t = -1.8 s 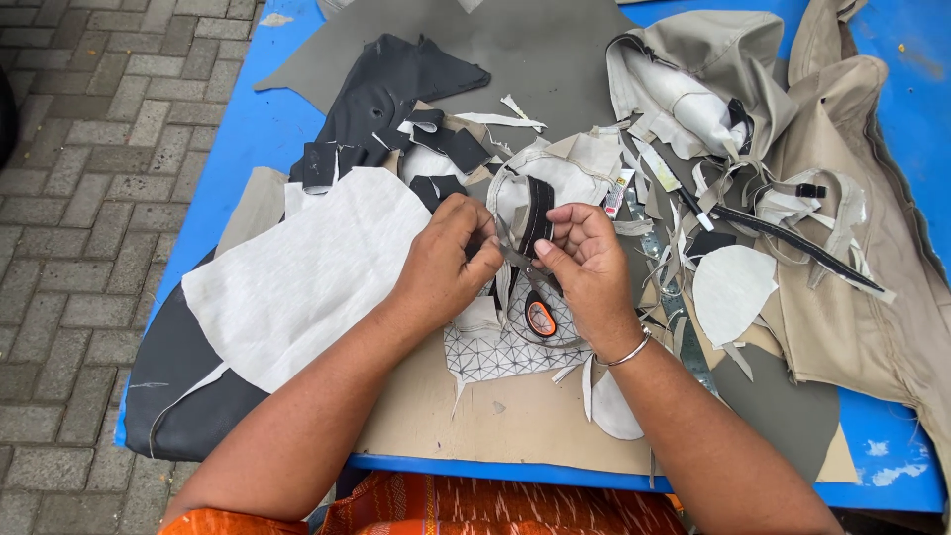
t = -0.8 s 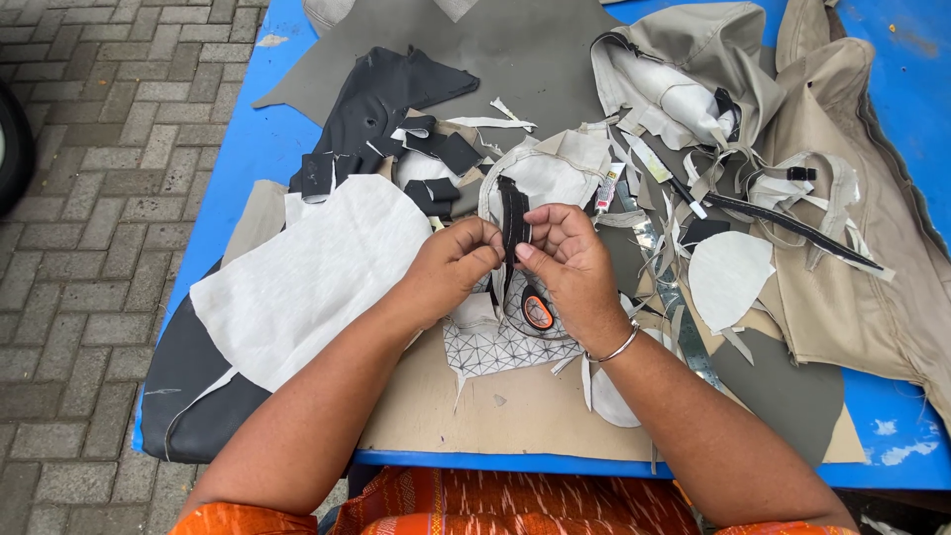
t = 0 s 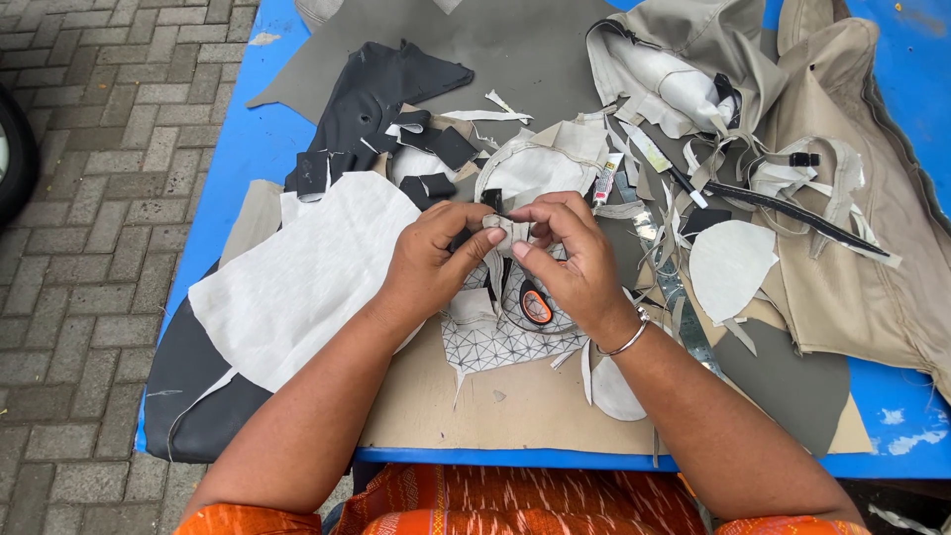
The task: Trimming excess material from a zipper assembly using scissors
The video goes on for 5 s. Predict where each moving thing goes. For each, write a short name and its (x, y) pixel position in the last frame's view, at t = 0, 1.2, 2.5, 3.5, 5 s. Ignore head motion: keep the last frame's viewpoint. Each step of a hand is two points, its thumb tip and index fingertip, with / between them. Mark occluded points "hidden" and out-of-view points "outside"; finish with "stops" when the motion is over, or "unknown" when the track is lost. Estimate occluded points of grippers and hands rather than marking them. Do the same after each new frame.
right hand: (514, 247)/(515, 211) (515, 235)/(516, 228) stops

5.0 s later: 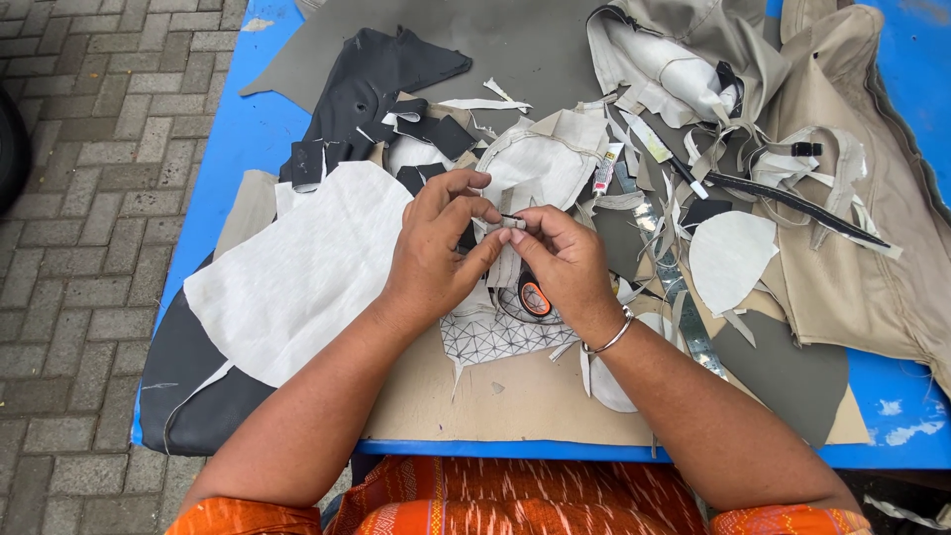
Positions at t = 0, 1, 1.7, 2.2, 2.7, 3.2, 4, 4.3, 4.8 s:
black zipper strip: (513, 221) (503, 231) (514, 208) (515, 197) (484, 180) (457, 164) (468, 173) (469, 171) (461, 170)
orange and black scissors: (530, 284) (530, 284) (530, 284) (530, 284) (530, 284) (523, 263) (514, 267) (519, 263) (512, 254)
left hand: (506, 227)/(493, 221) (505, 239)/(493, 239) (494, 221)/(501, 189) (500, 233)/(498, 191) (475, 206)/(472, 174) (455, 188)/(447, 156) (464, 202)/(459, 170) (463, 202)/(458, 168) (455, 194)/(444, 160)
right hand: (519, 229)/(513, 224) (512, 231)/(506, 233) (514, 242)/(505, 219) (518, 230)/(513, 215) (539, 271)/(550, 229) (553, 305)/(560, 248) (542, 307)/(553, 253) (550, 306)/(555, 254) (546, 297)/(555, 262)

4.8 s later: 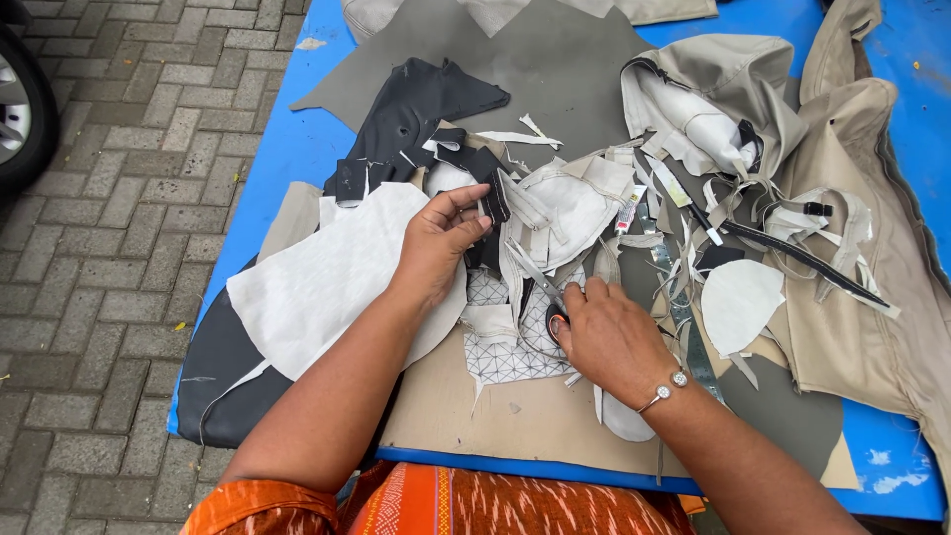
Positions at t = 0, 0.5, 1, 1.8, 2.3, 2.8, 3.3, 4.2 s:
black zipper strip: (495, 199) (475, 158) (485, 190) stops
left hand: (487, 221)/(479, 188) (488, 225)/(482, 179) (485, 218)/(471, 170) (487, 228)/(479, 175) (488, 228)/(481, 174) (489, 228)/(482, 177) (489, 226)/(480, 174) (497, 222)/(495, 186)
right hand: (564, 324)/(574, 291) (567, 310)/(554, 285) (565, 303)/(538, 291) stops

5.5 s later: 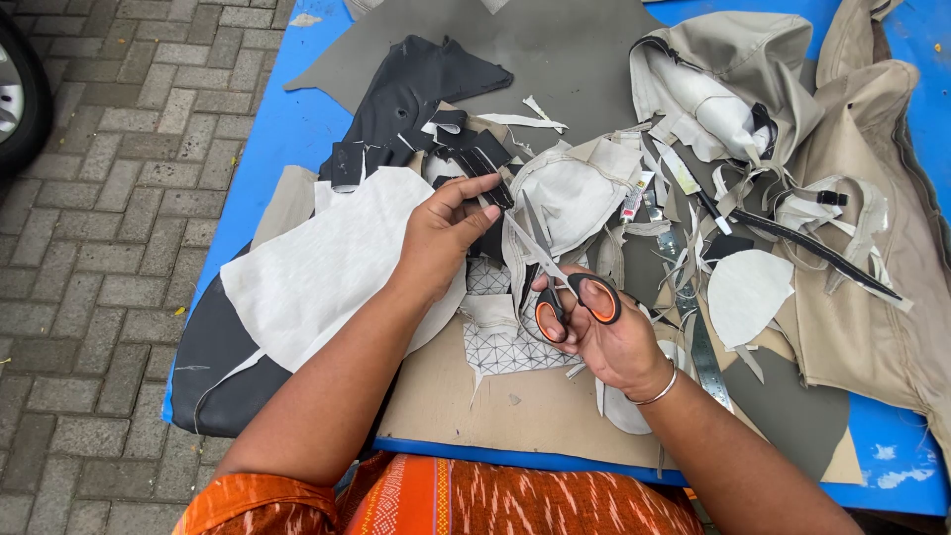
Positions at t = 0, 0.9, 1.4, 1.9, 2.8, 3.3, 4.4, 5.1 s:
black zipper strip: (487, 175) (483, 177) (484, 178) (484, 178) (495, 195) (501, 205) (513, 220) (515, 233)
left hand: (498, 209)/(493, 174) (497, 210)/(491, 177) (497, 210)/(491, 179) (496, 209)/(492, 179) (508, 231)/(498, 182) (509, 257)/(497, 178) (511, 232)/(483, 176) (517, 252)/(497, 191)
right hand: (588, 282)/(556, 265) (578, 292)/(545, 278) (576, 293)/(540, 279) (577, 292)/(543, 279) (573, 290)/(548, 275) (570, 296)/(553, 277) (564, 297)/(551, 280) (566, 293)/(546, 282)

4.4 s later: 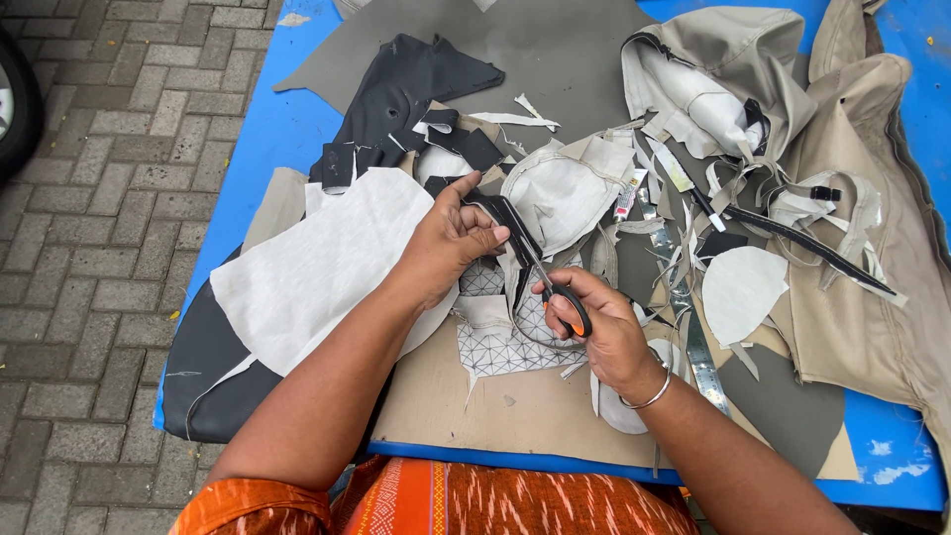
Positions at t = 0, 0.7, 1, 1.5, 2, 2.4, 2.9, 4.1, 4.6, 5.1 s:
black zipper strip: (505, 220) (508, 232) (530, 193) (496, 210) (480, 207) (475, 194) (489, 199) (499, 204) (491, 202) (491, 204)
orange and black scissors: (547, 282) (548, 283) (557, 269) (527, 285) (518, 272) (524, 276) (529, 269) (544, 270) (533, 280) (537, 277)
left hand: (504, 232)/(475, 176) (510, 252)/(490, 191) (509, 226)/(448, 160) (485, 206)/(489, 227) (473, 193)/(478, 212) (457, 186)/(465, 205) (469, 195)/(484, 216) (511, 230)/(507, 257) (491, 214)/(499, 240) (492, 215)/(498, 239)
right hand: (557, 297)/(544, 280) (559, 293)/(539, 282) (554, 286)/(544, 272) (523, 307)/(515, 290) (525, 285)/(508, 279) (540, 288)/(507, 283) (538, 284)/(518, 276) (553, 281)/(536, 277) (533, 296)/(515, 290) (542, 290)/(521, 286)

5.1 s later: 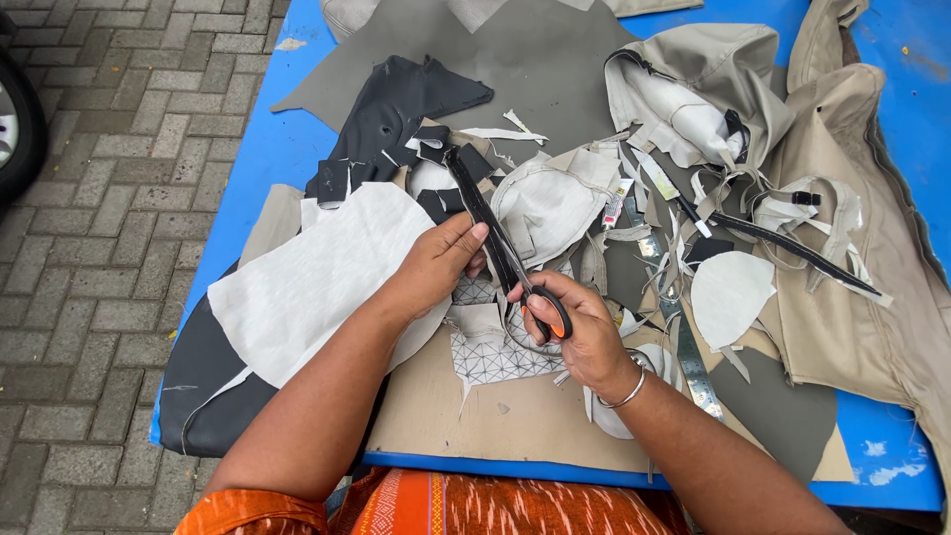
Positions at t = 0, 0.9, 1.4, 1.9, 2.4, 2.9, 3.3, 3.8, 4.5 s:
black zipper strip: (480, 215) (475, 217) (473, 215) (478, 221) (479, 223) (481, 229) (481, 237) (418, 173) (493, 203)
orange and black scissors: (526, 285) (516, 291) (522, 292) (527, 291) (532, 289) (538, 285) (538, 278) (543, 255) (535, 281)
left hand: (481, 226)/(488, 249) (467, 216)/(477, 238) (471, 217)/(478, 239) (477, 224)/(481, 244) (479, 230)/(487, 243) (481, 232)/(485, 250) (473, 230)/(473, 249) (411, 173)/(424, 179) (485, 221)/(482, 217)
right hand: (530, 297)/(511, 294) (518, 309)/(502, 299) (519, 312)/(510, 303) (526, 308)/(517, 301) (536, 305)/(517, 298) (541, 303)/(530, 297) (543, 295)/(529, 288) (533, 282)/(541, 257) (540, 253)/(537, 245)

